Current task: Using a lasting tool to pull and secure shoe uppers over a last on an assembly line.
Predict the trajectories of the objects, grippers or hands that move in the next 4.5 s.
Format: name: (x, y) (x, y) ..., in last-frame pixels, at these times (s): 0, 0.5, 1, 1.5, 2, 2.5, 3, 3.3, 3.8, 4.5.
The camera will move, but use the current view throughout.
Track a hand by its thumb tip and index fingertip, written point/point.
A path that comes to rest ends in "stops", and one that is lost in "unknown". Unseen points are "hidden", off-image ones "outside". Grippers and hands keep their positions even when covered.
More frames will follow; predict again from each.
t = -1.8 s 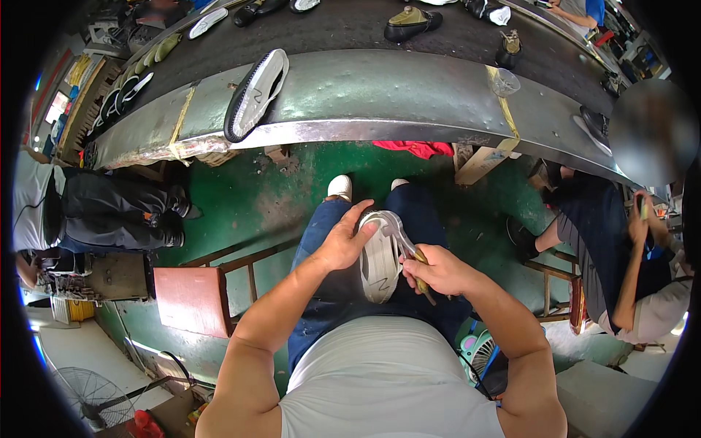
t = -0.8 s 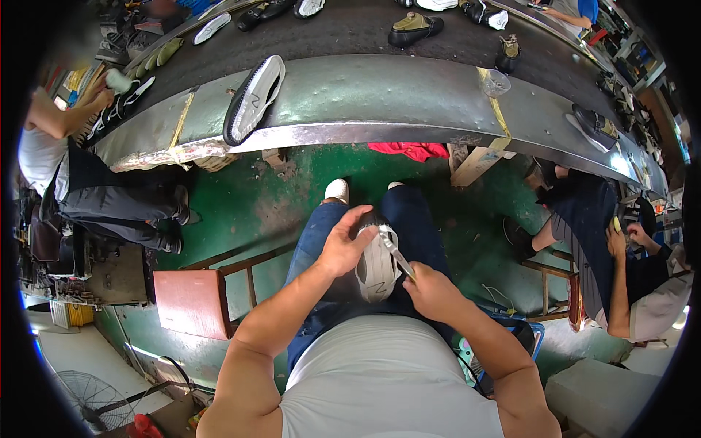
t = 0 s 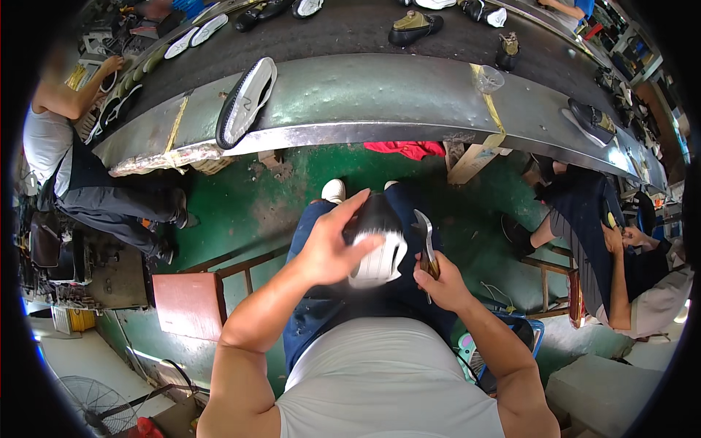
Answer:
metal lasting pliers: (427, 245) (415, 245) (402, 282) (384, 286) (394, 261) (425, 260) (399, 250) (409, 269) (435, 266) (407, 261)
black and olive shoe on a last: (376, 243) (384, 261) (394, 258) (380, 255) (385, 254) (387, 253) (385, 258) (383, 257) (370, 243) (390, 261)
left hand: (381, 243)/(366, 193) (367, 268)/(378, 245) (379, 296)/(366, 254) (349, 255)/(355, 252) (364, 263)/(361, 246) (379, 271)/(388, 246) (372, 281)/(355, 256) (372, 295)/(360, 251) (395, 205)/(381, 192) (379, 264)/(377, 263)
right hand: (415, 273)/(418, 260) (403, 274)/(414, 257) (422, 294)/(413, 271) (393, 302)/(397, 294) (410, 276)/(412, 262) (434, 280)/(440, 284) (404, 267)/(415, 270) (409, 287)/(416, 286) (430, 287)/(427, 279) (425, 286)/(432, 283)

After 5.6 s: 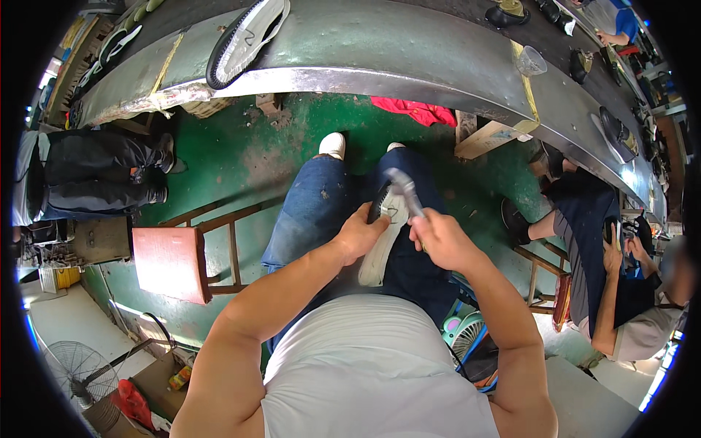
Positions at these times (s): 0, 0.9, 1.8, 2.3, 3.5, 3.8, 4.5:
metal lasting pliers: (410, 199) (401, 258) (396, 275) (395, 291) (419, 245) stops
black and olive shoe on a last: (382, 234) (376, 233) (386, 232) (387, 232) outside outside outside
black and olive shoe on a last: (248, 41) (248, 41) (248, 41) (248, 41) (248, 41) (248, 41) (249, 68)
left hand: (389, 216)/(379, 207) (389, 220)/(386, 215) (383, 244)/(372, 209) (381, 253)/(363, 210) outside outside (264, 7)/(276, 14)
right hand: (412, 223)/(416, 233) (415, 281)/(420, 276) (412, 291)/(418, 285) (421, 300)/(423, 293) (424, 252)/(413, 265) stops

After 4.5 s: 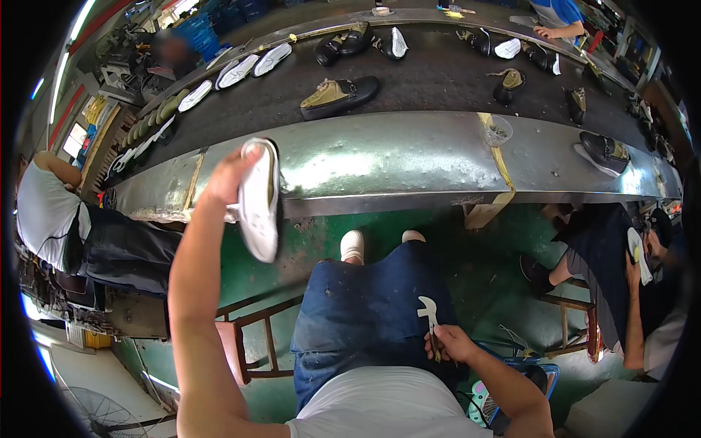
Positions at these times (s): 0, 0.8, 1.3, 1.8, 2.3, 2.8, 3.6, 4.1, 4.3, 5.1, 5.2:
metal lasting pliers: (432, 323) (403, 320) (391, 307) (393, 322) (402, 323) (396, 303) (420, 298) (416, 339) (405, 336) (412, 323) (417, 325)
black and olive shoe on a last: (259, 199) (376, 321) (372, 322) (370, 322) (379, 347) (381, 336) (393, 318) (401, 318) (407, 317) stops
left hand: (258, 150)/(270, 150) (370, 294)/(371, 271) (364, 292)/(364, 271) (361, 290)/(360, 272) (384, 373)/(367, 336) (387, 357)/(371, 317) (375, 313)/(379, 318) (388, 345)/(385, 313) (391, 347)/(386, 312) (382, 316)/(382, 299) (389, 322)/(388, 300)
right hand: (436, 327)/(425, 340) (406, 348)/(405, 336) (394, 323)/(397, 311) (404, 341)/(403, 331) (392, 344)/(388, 327) (389, 326)/(388, 315) (408, 332)/(419, 319) (432, 358)/(429, 345) (428, 347)/(427, 332) (425, 342)/(427, 327) (428, 344)/(432, 334)

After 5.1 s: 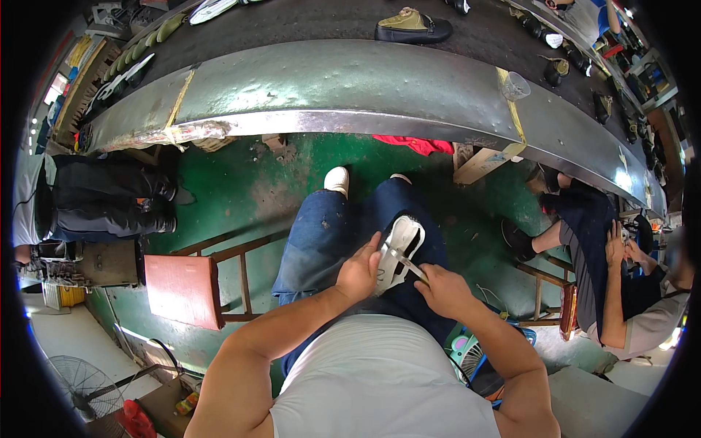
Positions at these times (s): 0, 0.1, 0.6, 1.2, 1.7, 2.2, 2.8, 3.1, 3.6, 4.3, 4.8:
metal lasting pliers: (407, 264) (412, 267) (417, 244) (443, 257) (438, 257) (418, 259) (403, 266) (426, 257) (405, 233) (407, 287) (419, 256)
left hand: (377, 253)/(378, 235) (384, 260)/(386, 236) (389, 269)/(402, 243) (368, 269)/(365, 222) (387, 256)/(381, 226) (382, 259)/(380, 261) (388, 237)/(380, 221) (397, 234)/(384, 224) (402, 242)/(376, 228) (401, 254)/(376, 232) (392, 274)/(370, 235)
right hand: (420, 285)/(422, 270) (423, 289)/(426, 278) (425, 257)/(429, 254) (432, 276)/(431, 272) (435, 281)/(435, 277) (425, 279)/(430, 278) (396, 281)/(395, 282) (431, 274)/(419, 277) (409, 246)/(421, 251) (419, 304)/(426, 300) (426, 277)/(426, 273)

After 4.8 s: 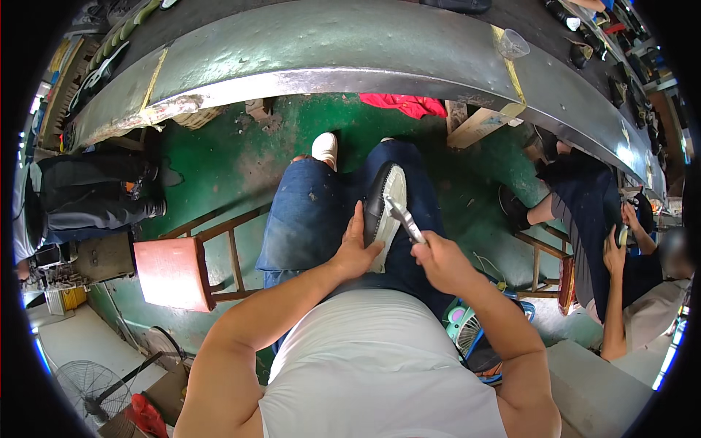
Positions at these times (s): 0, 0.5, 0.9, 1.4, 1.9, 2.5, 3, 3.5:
metal lasting pliers: (407, 222) (410, 229) (409, 228) (414, 212) (413, 218) (426, 225) (420, 226) (416, 212)
black and olive shoe on a last: (456, 4) (456, 4) (456, 4) (456, 4) outside (357, 206) (369, 202) (393, 201)
black and olive shoe on a last: (383, 215) (366, 213) outside outside outside stops
left hand: (381, 243)/(356, 202) (355, 232)/(348, 206) outside outside outside (366, 171)/(347, 183) (372, 189)/(364, 144) (392, 198)/(393, 142)
right hand: (415, 246)/(417, 241) (416, 248)/(417, 259) (418, 237)/(412, 250) (422, 219)/(413, 233) (420, 225)/(409, 240) (434, 230)/(416, 243) (416, 256)/(416, 241) (420, 239)/(421, 215)

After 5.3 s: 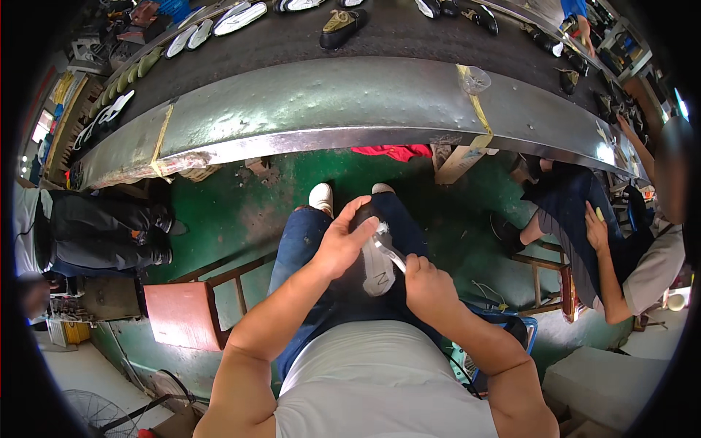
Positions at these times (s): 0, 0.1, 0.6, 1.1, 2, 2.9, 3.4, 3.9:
metal lasting pliers: (392, 254) (392, 253) (412, 260) (408, 271) (401, 249) (405, 249) (443, 178) (437, 130)
black and olive shoe on a last: (375, 252) (372, 252) (375, 288) (380, 290) (375, 280) (374, 271) (331, 104) (350, 28)
left hand: (374, 227)/(371, 201) (367, 224)/(365, 200) (386, 323)/(371, 263) (396, 326)/(379, 259) (395, 307)/(378, 253) (380, 298)/(372, 247) (306, 135)/(276, 64) (351, 47)/(354, 38)
right hand: (409, 276)/(410, 258) (410, 279)/(407, 258) (395, 286)/(396, 265) (395, 286)/(390, 266) (390, 268)/(384, 257) (386, 272)/(391, 259) (439, 191)/(448, 167) (446, 139)/(454, 117)

